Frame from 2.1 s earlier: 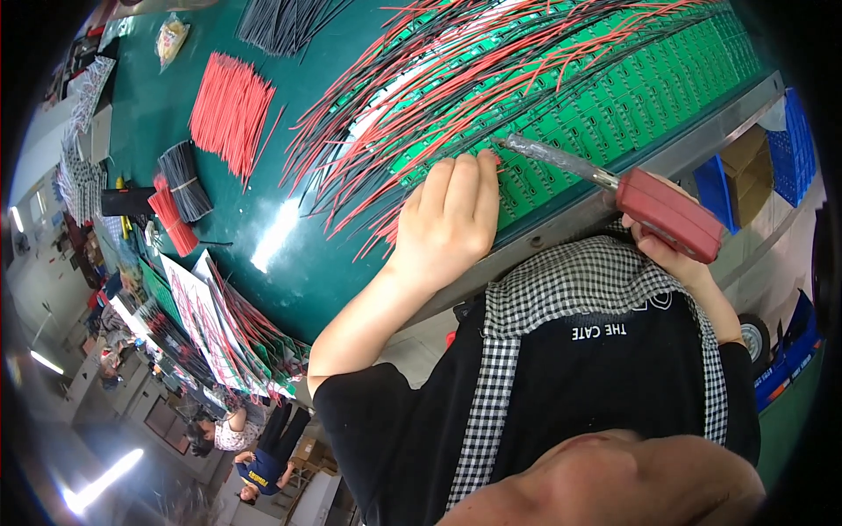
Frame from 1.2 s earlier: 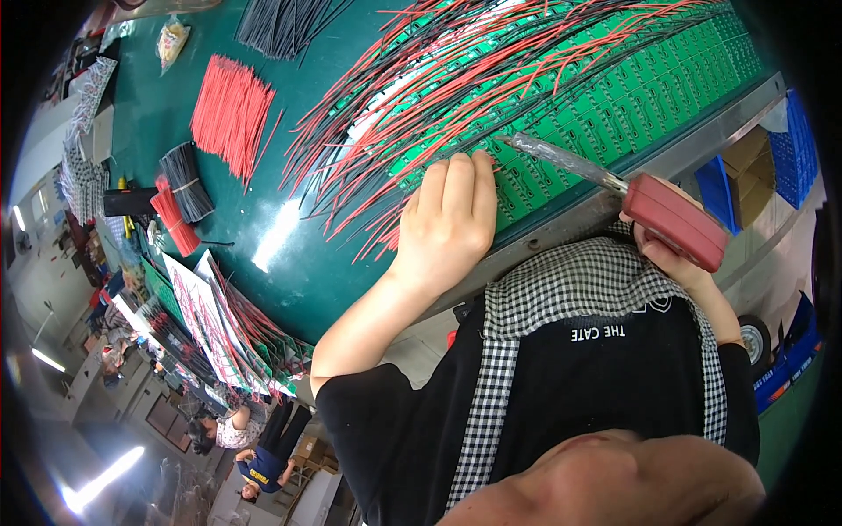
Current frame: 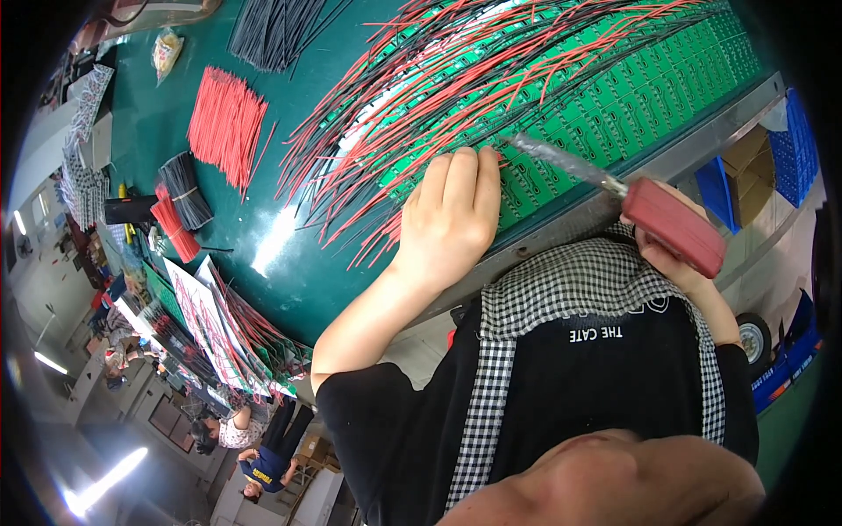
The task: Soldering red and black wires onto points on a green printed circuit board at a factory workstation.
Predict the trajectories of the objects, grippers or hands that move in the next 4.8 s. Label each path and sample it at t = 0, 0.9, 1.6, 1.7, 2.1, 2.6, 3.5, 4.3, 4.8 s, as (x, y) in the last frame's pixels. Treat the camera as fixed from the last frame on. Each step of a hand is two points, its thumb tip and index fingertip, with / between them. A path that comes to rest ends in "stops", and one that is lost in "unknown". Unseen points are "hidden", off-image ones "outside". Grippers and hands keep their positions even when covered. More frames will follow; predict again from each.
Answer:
red soldering gun: (651, 213) (673, 215) (659, 208) (659, 209) (655, 216) (651, 218) (675, 220) (660, 219) (691, 218)
left hand: (480, 179)/(483, 152) (497, 166)/(503, 135) (486, 175)/(503, 142) (487, 174)/(503, 142) (485, 173)/(501, 140) (488, 171)/(496, 143) (500, 170)/(515, 135) stops
right hand: (637, 254)/(638, 184) (664, 257)/(655, 189) (650, 252)/(642, 180) (649, 250)/(644, 177) (643, 254)/(644, 188) (642, 255)/(640, 196) (663, 260)/(656, 187) (646, 256)/(656, 185) (674, 261)/(665, 199)

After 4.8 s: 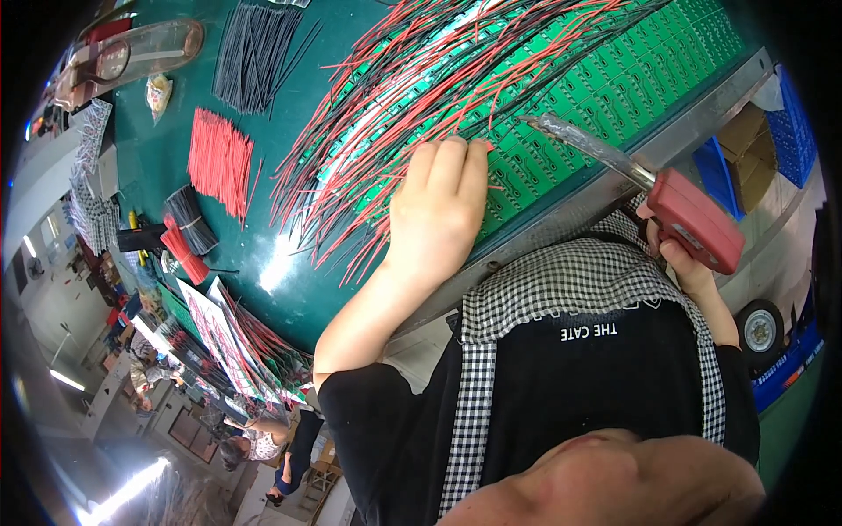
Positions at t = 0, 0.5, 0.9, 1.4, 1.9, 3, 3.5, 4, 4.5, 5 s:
red soldering gun: (675, 205) (666, 205) (659, 207) (673, 210) (656, 204) (700, 198) (680, 202) (670, 203) (666, 203) (676, 214)
small bunch of red wires: (379, 237) (389, 229) (388, 229) (389, 230) (384, 231) (391, 227) (394, 221) (390, 220) (392, 222) (395, 225)
left hand: (468, 171)/(479, 142) (480, 165)/(499, 131) (480, 165)/(497, 133) (486, 163)/(491, 134) (477, 165)/(496, 137) (501, 180)/(517, 153) (497, 152)/(513, 121) (490, 148)/(509, 124) (492, 153)/(512, 128) (493, 155)/(508, 124)
right hand: (659, 251)/(648, 188) (655, 246)/(649, 176) (647, 246)/(642, 186) (654, 255)/(653, 184) (645, 248)/(639, 187) (682, 244)/(675, 176) (671, 247)/(658, 189) (655, 245)/(653, 171) (651, 242)/(653, 170) (654, 252)/(663, 185)

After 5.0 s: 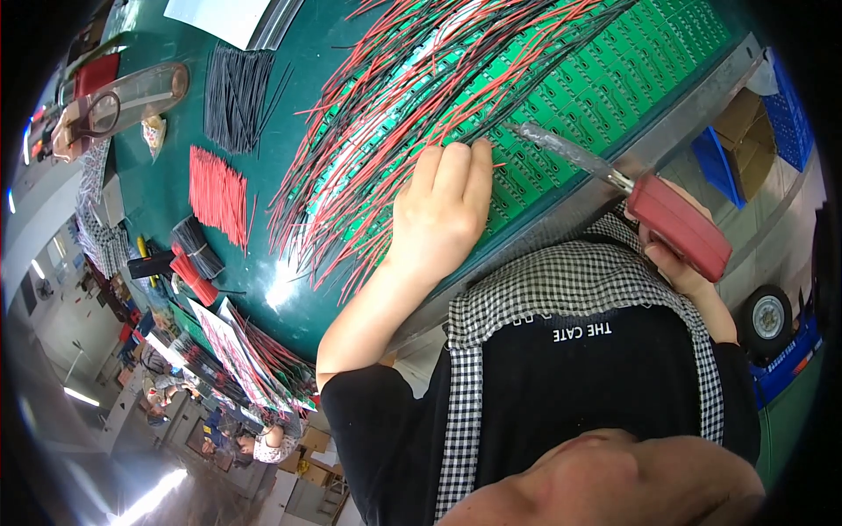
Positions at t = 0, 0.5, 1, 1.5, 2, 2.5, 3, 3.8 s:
red soldering gun: (658, 213) (672, 200) (665, 200) (664, 200) (658, 203) (665, 209) (650, 218) (678, 201)
left hand: (467, 172)/(479, 141) (460, 179)/(470, 149) (481, 163)/(496, 134) stops
right hand: (637, 253)/(644, 185) (661, 242)/(651, 175) (651, 245)/(645, 177) (654, 246)/(643, 177) (648, 241)/(643, 172) (654, 246)/(647, 185) (636, 255)/(649, 177) (666, 245)/(660, 173)

